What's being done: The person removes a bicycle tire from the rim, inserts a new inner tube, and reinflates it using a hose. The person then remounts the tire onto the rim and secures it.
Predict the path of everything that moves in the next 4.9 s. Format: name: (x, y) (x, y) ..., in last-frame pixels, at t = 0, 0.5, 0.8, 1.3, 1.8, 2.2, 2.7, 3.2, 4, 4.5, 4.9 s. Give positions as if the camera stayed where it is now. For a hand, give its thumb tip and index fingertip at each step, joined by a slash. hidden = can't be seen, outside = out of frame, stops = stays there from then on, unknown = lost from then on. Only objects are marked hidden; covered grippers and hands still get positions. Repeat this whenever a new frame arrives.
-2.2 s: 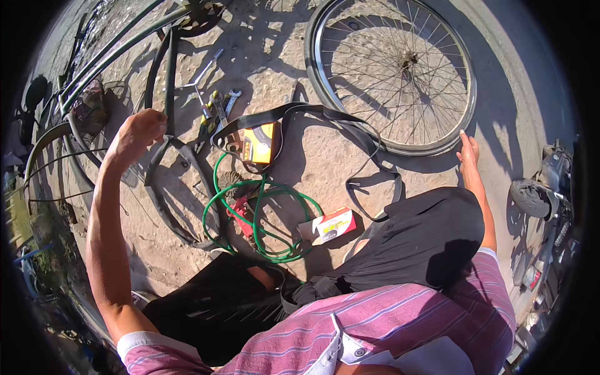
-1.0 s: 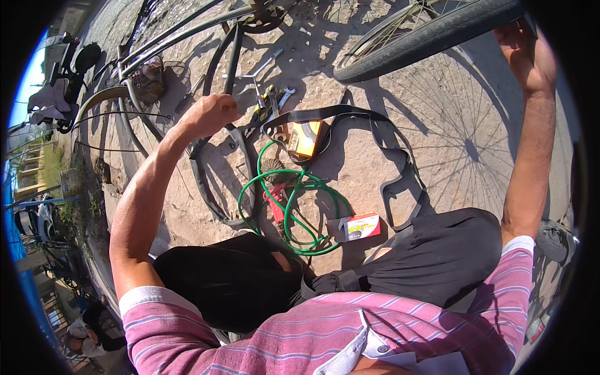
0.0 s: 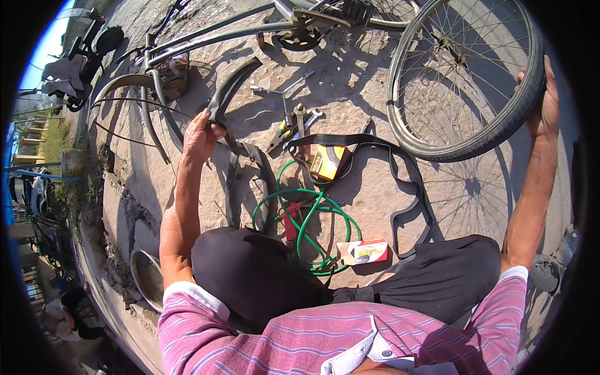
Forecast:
spoked bicycle wheel with tire: (461, 67) (457, 101) (448, 123) (455, 76) (452, 62) (453, 67) (459, 64) (460, 82) (458, 84) (472, 93) (470, 82)
old dusty gray inner tube: (223, 127) (245, 137) stops
left hand: (209, 109)/(216, 114) (472, 81)/(464, 62) (518, 98)/(511, 91) (442, 194)/(429, 172) (536, 94)/(530, 97) (444, 191)/(436, 175) (542, 110)/(533, 114) (443, 191)/(440, 172) (475, 211)/(467, 190) (476, 213)/(466, 196) (491, 193)/(485, 185)
right hand: (546, 65)/(533, 50) (539, 68)/(525, 46) (528, 75)/(513, 53) (547, 90)/(532, 88) (548, 71)/(523, 42) (546, 81)/(526, 55) (554, 84)/(521, 57) (544, 89)/(508, 59) (536, 95)/(519, 69) (554, 84)/(536, 54) (537, 95)/(525, 70)

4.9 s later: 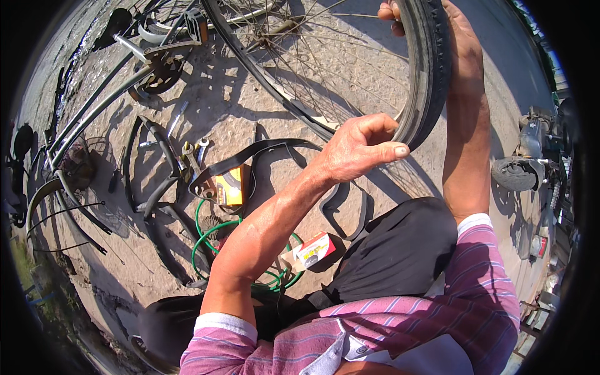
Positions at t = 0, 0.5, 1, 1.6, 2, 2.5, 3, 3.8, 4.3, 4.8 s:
spoked bicycle wheel with tire: (323, 42) (330, 38) (343, 45) (349, 54) (331, 51) (333, 54) (349, 46) (356, 69) (370, 75) (382, 96)
left hand: (406, 153)/(398, 143) (372, 164)/(360, 151) (411, 158)/(399, 139) (341, 172)/(333, 155) (400, 164)/(384, 147) (376, 176)/(354, 155) (380, 164)/(362, 145) (307, 131)/(307, 132) (313, 130)/(310, 132) (311, 133)/(307, 137)
right hand: (423, 11)/outside (434, 4)/outside (437, 15)/(413, 6) (461, 3)/outside (438, 20)/(403, 6) (453, 29)/(427, 18) (432, 53)/(431, 36) (443, 80)/(437, 54) (461, 102)/(444, 85) (448, 141)/(446, 129)

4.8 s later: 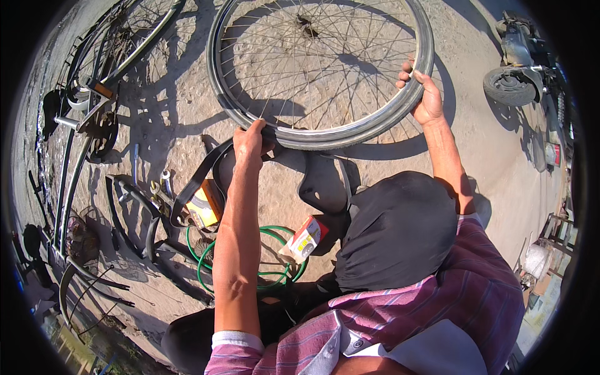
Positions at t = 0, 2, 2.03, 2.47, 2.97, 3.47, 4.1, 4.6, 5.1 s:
spoked bicycle wheel with tire: (317, 49) (310, 61) (311, 60) (306, 67) (305, 64) stops
flat black inner tube: (216, 157) (216, 157) (216, 157) (216, 157) (219, 158) (214, 170) (179, 183) (147, 186) (123, 1)
left hand: (259, 122)/(258, 126) (237, 115)/(236, 121) (237, 115)/(236, 121) (249, 122)/(254, 132) (226, 158)/(218, 157) (200, 187)/(197, 187) unknown
right hand: (416, 71)/(410, 58) (397, 44)/(393, 58) (397, 43)/(393, 58) (399, 89)/(391, 94) (393, 97)/(389, 100) (391, 99)/(386, 103) (299, 211)/(295, 186) (305, 199)/(296, 192) unknown

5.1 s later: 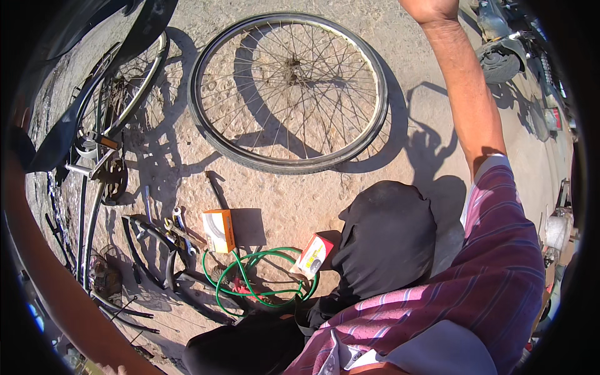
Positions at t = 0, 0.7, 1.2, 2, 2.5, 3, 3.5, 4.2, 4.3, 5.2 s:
spoked bicycle wheel with tire: (291, 84) (291, 84) (291, 84) (291, 84) (291, 84) (288, 90) (295, 87) (300, 87) (301, 93) (301, 93)
flat black inner tube: (117, 61) (309, 48) (312, 46) (305, 45) (293, 49) (308, 55) (309, 61) (268, 90) (281, 100) (279, 103)
right hand: outside (346, 140)/(340, 129) (351, 142)/(343, 130) (348, 141)/(340, 128) (334, 125)/(336, 122) (361, 131)/(356, 114) (334, 122)/(331, 117) (220, 51)/(224, 61) (243, 87)/(254, 84) (258, 72)/(244, 73)

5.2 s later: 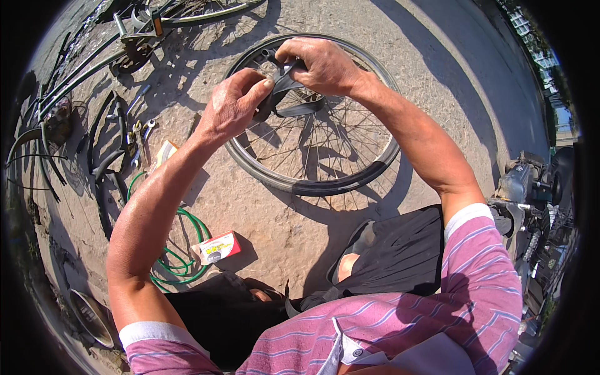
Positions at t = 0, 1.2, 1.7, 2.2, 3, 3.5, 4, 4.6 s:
flat black inner tube: (284, 92) (269, 99) (267, 100) (267, 99) (263, 96) (265, 93) (265, 89) (289, 92)
left hand: (272, 84)/(265, 85) (251, 67)/(249, 75) (251, 62)/(252, 67) (247, 59)/(248, 63) (249, 55)/(248, 61) (244, 52)/(246, 55) (202, 109)/(198, 110) (235, 39)/(242, 26)
right hand: (292, 67)/(282, 59) (276, 82)/(263, 76) (270, 76)/(255, 72) (267, 75)/(253, 70) (267, 75)/(251, 70) (270, 73)/(253, 64) (265, 66)/(252, 58) (278, 66)/(267, 58)

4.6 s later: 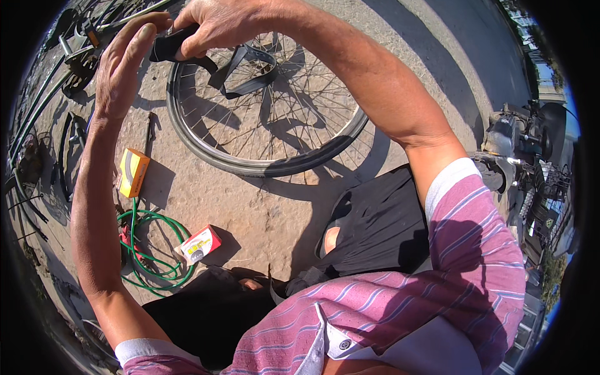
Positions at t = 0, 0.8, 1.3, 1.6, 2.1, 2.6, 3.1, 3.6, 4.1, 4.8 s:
flat black inner tube: (223, 73) (207, 11) (305, 75) (325, 97) (318, 109) (334, 113) (337, 108) (339, 105) (343, 107) (343, 111)

